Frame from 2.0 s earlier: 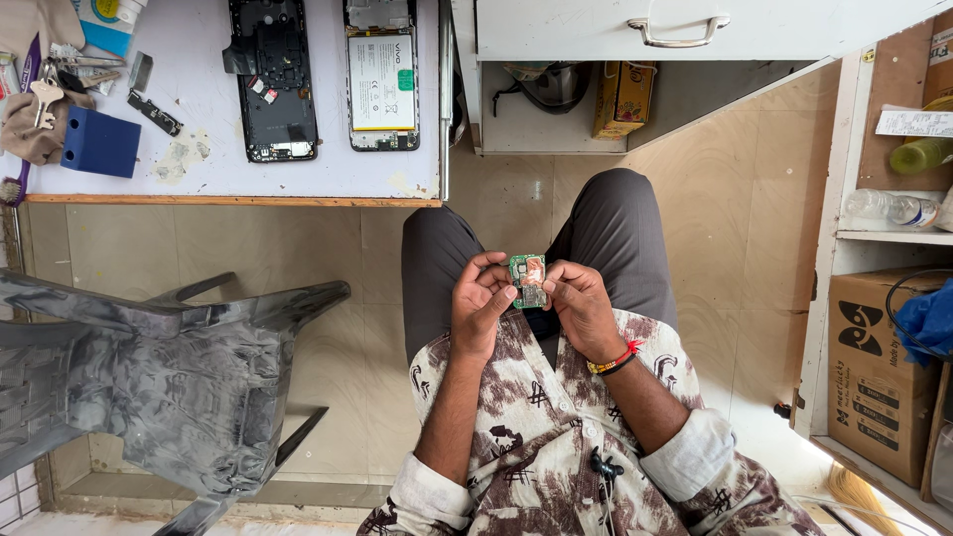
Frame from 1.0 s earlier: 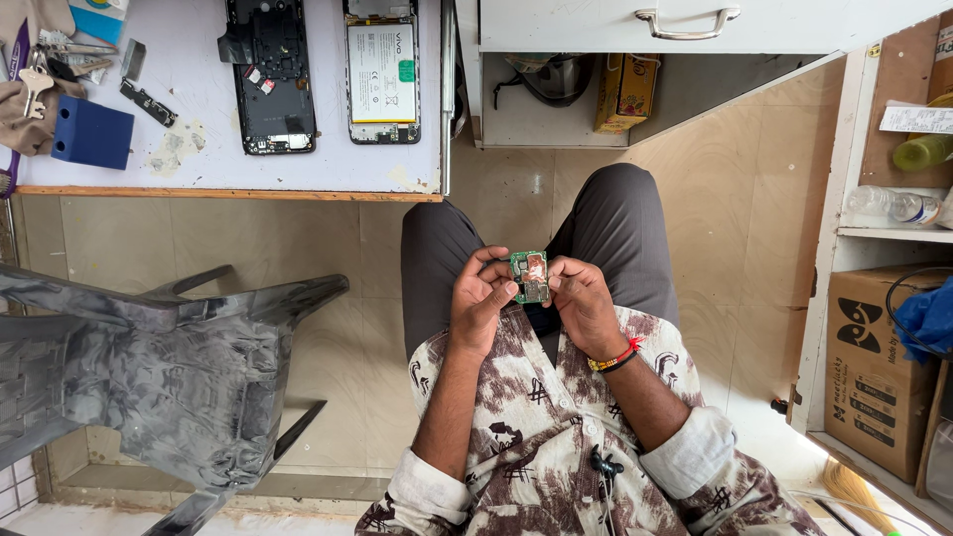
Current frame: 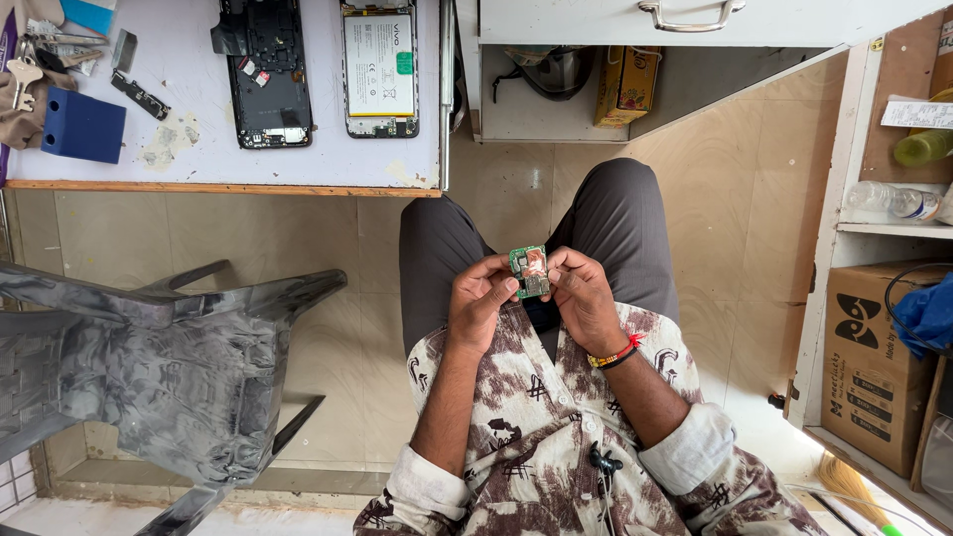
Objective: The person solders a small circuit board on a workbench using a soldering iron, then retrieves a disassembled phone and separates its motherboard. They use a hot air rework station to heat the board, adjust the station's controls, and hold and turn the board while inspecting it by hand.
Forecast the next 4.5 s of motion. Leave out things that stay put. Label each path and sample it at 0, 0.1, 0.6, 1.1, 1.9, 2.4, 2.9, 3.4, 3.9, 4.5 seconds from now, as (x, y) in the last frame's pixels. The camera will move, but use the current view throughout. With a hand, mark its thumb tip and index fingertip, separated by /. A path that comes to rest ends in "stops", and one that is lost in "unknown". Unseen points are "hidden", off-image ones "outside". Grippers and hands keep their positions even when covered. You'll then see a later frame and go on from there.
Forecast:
small green circuit board: (529, 272) (530, 272) (531, 271) (530, 272) (529, 266) (515, 267) (520, 270) (521, 271) (521, 271) (523, 294)
left hand: (515, 279)/(519, 255) (515, 279)/(520, 255) (518, 280)/(521, 253) (518, 278)/(521, 253) (529, 280)/(532, 246) (520, 265)/(522, 252) (503, 260)/(519, 257) (500, 259)/(511, 261) (501, 259)/(510, 262) (513, 312)/(511, 261)
right hand: (550, 264)/(543, 267) (550, 264)/(543, 267) (553, 264)/(548, 268) (552, 261)/(547, 267) (541, 258)/(535, 258) (523, 274)/(513, 275) (535, 263)/(527, 267) (537, 265)/(531, 268) (535, 264)/(529, 268) (537, 284)/(532, 288)

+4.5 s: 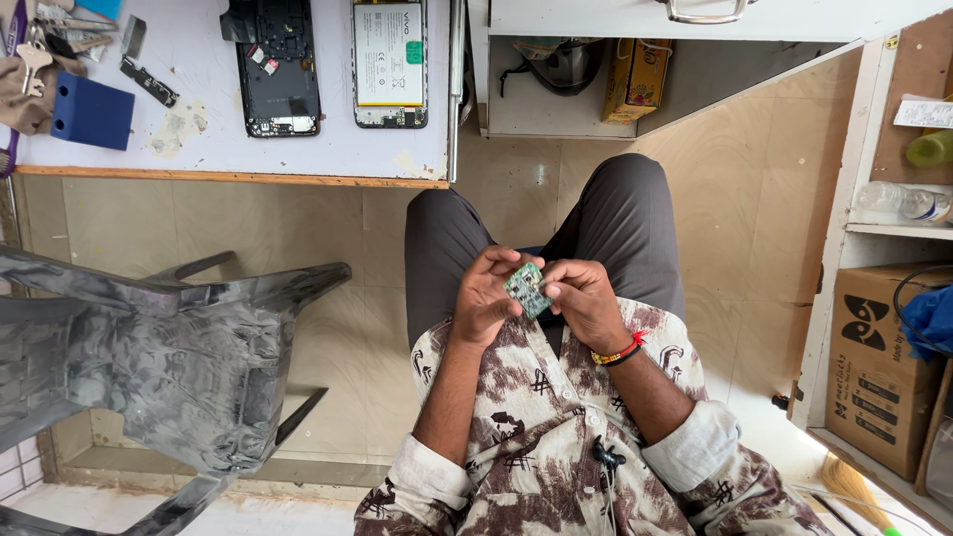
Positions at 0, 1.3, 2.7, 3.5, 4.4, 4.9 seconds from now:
small green circuit board: (529, 289) (566, 432) (565, 431) (571, 418) (564, 292) (567, 309)
left hand: (518, 306)/(517, 255) (550, 478)/(515, 405) (549, 478)/(517, 405) (554, 458)/(539, 381) (546, 311)/(561, 258) (570, 345)/(569, 290)
right hand: (543, 279)/(537, 283) (558, 265)/(539, 276) (552, 268)/(536, 278) (553, 267)/(537, 277) (555, 259)/(545, 256) (538, 275)/(529, 273)

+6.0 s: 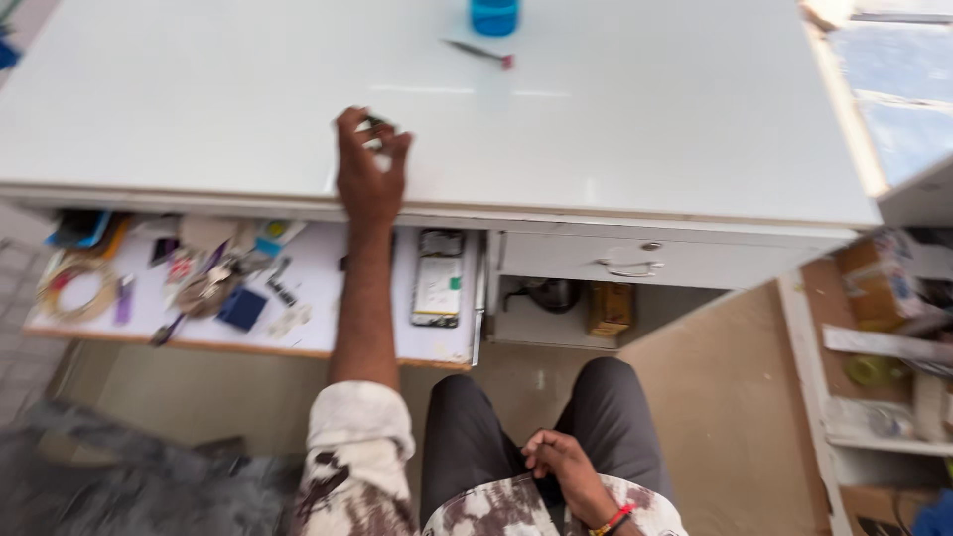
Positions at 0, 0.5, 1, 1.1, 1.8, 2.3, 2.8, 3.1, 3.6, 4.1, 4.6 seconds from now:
small green circuit board: (377, 124) (386, 133) (386, 134) (386, 138) (392, 149) (533, 399) (531, 498) (534, 513) (543, 531) (553, 535) (552, 531)
left hand: (412, 125)/(363, 101) (417, 136)/(368, 113) (419, 134)/(368, 112) (420, 133)/(369, 112) (424, 144)/(385, 117) (566, 431)/(489, 382) (567, 535)/(484, 484) outside/(488, 496) outside/(502, 518) outside/(511, 524) outside/(517, 521)
right hand: (530, 440)/(522, 450) (527, 442)/(524, 452) (529, 441)/(522, 452) (531, 441)/(525, 451) (525, 443)/(521, 454) (536, 443)/(530, 442) (543, 441)/(538, 431) (541, 449)/(535, 441) (538, 457)/(533, 452) (537, 464)/(535, 461) (536, 469)/(535, 469)

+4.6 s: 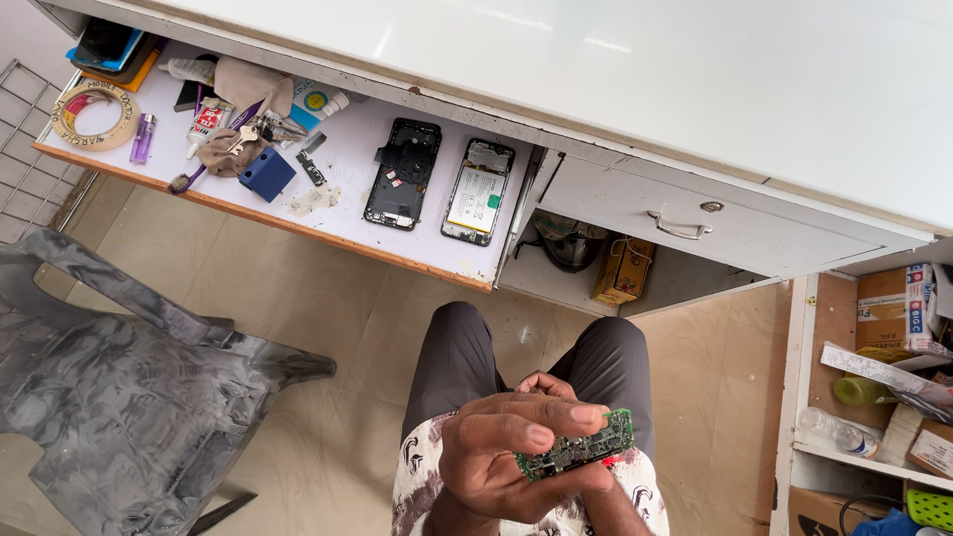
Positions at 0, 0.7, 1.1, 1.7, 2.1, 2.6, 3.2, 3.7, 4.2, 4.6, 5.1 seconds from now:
small green circuit board: (575, 445) (564, 446) (563, 440) (559, 442) (561, 441) (559, 433) (556, 432) (554, 429) (549, 428) stops
left hand: (601, 484)/(544, 427) (592, 479)/(528, 425) (592, 473)/(529, 421) (585, 480)/(519, 418) (585, 490)/(520, 417) (588, 481)/(518, 410) (585, 476)/(522, 409) (584, 469)/(519, 404) (581, 467)/(512, 403) (574, 466)/(509, 407) (569, 464)/(505, 407)
right hand: (528, 404)/(525, 404) (526, 388)/(523, 393) (523, 390)/(521, 394) (522, 389)/(520, 397) (520, 393)/(519, 399) (517, 396)/(515, 403) (513, 397)/(512, 404) (513, 397)/(510, 404) (521, 389)/(517, 395) (552, 379)/(521, 394) (534, 383)/(518, 391)

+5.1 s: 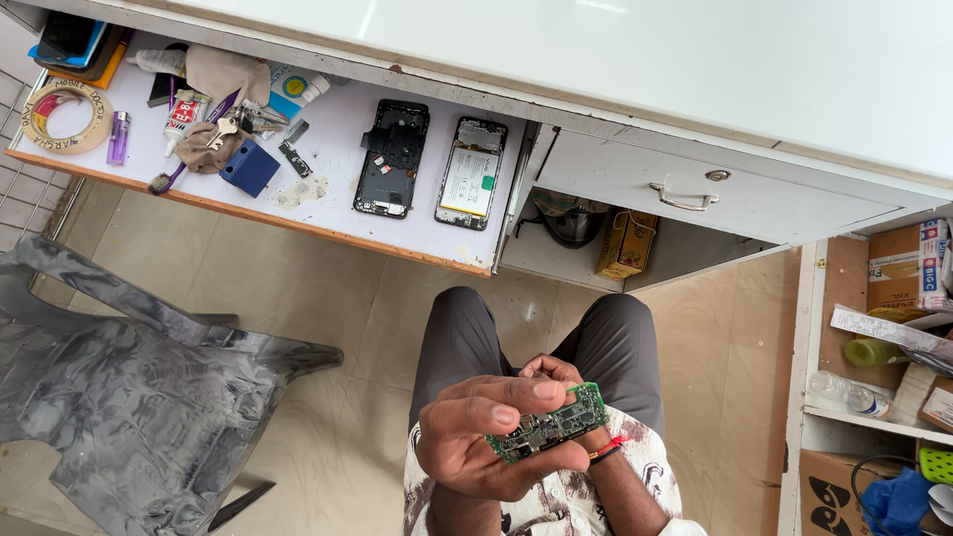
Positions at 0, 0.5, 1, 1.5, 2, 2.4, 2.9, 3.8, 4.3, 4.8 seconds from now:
small green circuit board: (548, 424) (550, 421) (552, 414) (553, 412) (555, 403) (554, 385) (552, 385) (548, 388) stops
left hand: (576, 458)/(507, 405) (581, 453)/(511, 399) (585, 449)/(516, 397) (590, 441)/(519, 392) (586, 435)/(523, 385) (585, 418)/(524, 369) (583, 417)/(520, 368) (577, 419)/(515, 369) stops
right hand: (540, 366)/(524, 374) (524, 382)/(510, 393) (547, 372)/(530, 385) (554, 366)/(536, 380) (562, 362)/(543, 375) (570, 362)/(549, 373) (575, 359)/(552, 369) (573, 351)/(549, 361) (569, 355)/(545, 365) (568, 358)/(547, 367)

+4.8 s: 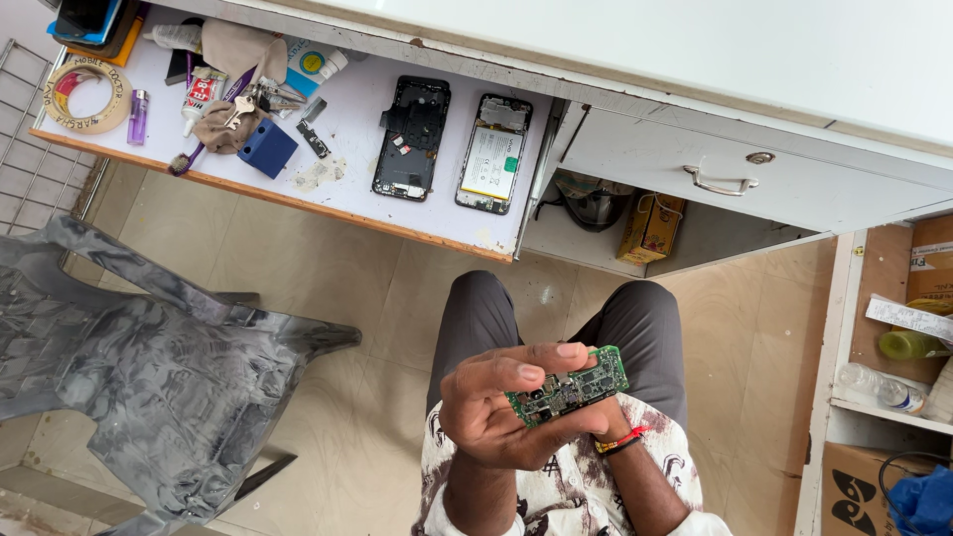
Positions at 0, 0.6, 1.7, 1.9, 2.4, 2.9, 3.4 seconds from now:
right hand: (588, 346)/(566, 353) (582, 347)/(562, 350) (574, 351)/(557, 348) (573, 351)/(556, 347) (568, 353)/(553, 345) (564, 356)/(551, 344) (556, 374)/(526, 351)

